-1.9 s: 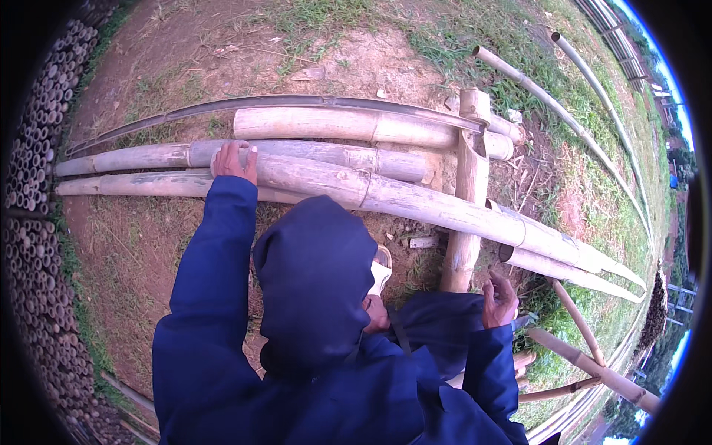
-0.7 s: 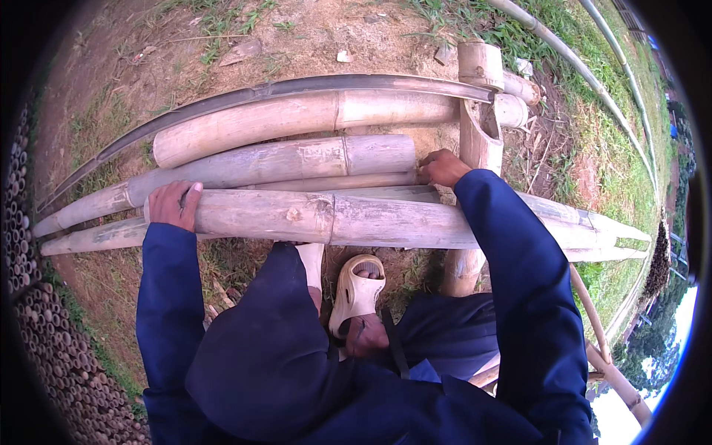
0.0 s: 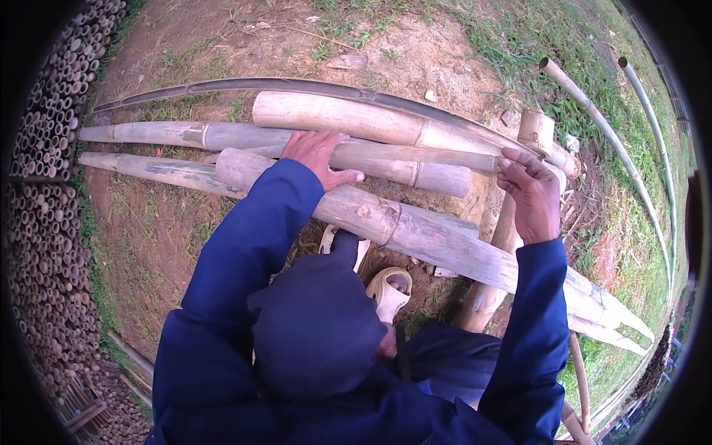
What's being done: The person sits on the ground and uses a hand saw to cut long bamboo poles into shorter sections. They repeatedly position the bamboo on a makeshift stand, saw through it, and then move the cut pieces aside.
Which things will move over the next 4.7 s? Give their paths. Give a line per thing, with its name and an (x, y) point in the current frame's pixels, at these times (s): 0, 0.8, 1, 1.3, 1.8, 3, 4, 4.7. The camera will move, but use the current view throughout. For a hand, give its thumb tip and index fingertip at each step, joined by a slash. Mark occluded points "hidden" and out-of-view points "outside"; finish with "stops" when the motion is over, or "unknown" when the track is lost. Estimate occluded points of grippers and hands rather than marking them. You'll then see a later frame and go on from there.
thick long bamboo pole: (473, 258) (473, 258) (473, 258) (473, 258) (473, 258) (473, 258) (511, 252) (500, 250)
flat bamboo measuring strip: (367, 151) (348, 187) (351, 195) (352, 204) (362, 205) (408, 224) (412, 204) (388, 199)
hand saw with orange handle: hidden hidden hidden hidden hidden (530, 380) (486, 377) (478, 370)
left hand: (359, 173)/(342, 137) (374, 213)/(356, 183) (387, 215)/(375, 196) (388, 225)/(385, 210) (395, 228)/(399, 214) (435, 218)/(449, 163) (440, 256)/(459, 204) (419, 243)/(433, 201)
right hand: (506, 160)/(504, 150) (532, 265)/(566, 252) (533, 278)/(548, 265) (494, 283)/(505, 269) (503, 293)/(523, 279) (487, 263)/(500, 238) (434, 386)/(446, 380) (430, 365)/(442, 359)

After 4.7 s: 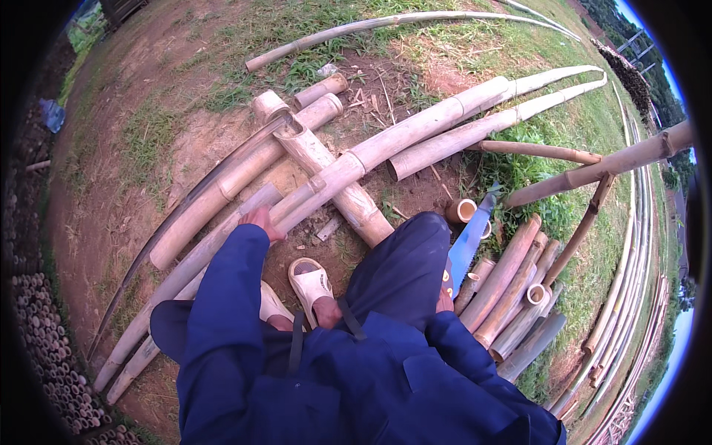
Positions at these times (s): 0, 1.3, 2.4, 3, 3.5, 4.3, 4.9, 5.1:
thick long bamboo pole: (334, 180) (315, 183) (318, 183) (318, 181) (316, 180) (310, 187) (314, 188) (317, 181)
flat bamboo measuring strip: (239, 237) (215, 248) (219, 242) (219, 240) (214, 249) (200, 235) stops
hand saw with orange handle: (462, 254) (320, 225) (313, 212) (309, 205) (308, 203) (308, 208) (337, 241) (302, 193)
left hand: (281, 237)/(266, 209) (259, 244)/(245, 218) (263, 245)/(249, 215) (259, 243)/(246, 216) (261, 241)/(246, 213) (296, 221)/(273, 190) (293, 221)/(275, 200) (292, 217)/(274, 196)
right hand: (426, 294)/(426, 281) (346, 273)/(351, 272) (338, 263)/(339, 256) (335, 263)/(339, 260) (334, 250)/(336, 248) (334, 259)/(338, 254) (364, 296)/(363, 286) (329, 247)/(331, 241)

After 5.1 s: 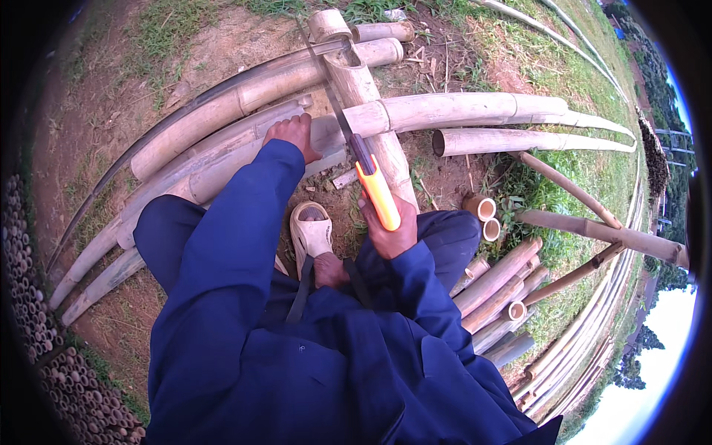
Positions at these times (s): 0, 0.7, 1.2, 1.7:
thick long bamboo pole: (354, 123) (344, 124) (339, 127) (347, 124)
hand saw with orange handle: (350, 136) (346, 148) (359, 194) (365, 184)
right hand: (359, 206)/(362, 200) (348, 211)/(356, 198) (365, 278)/(369, 256) (379, 262)/(381, 252)

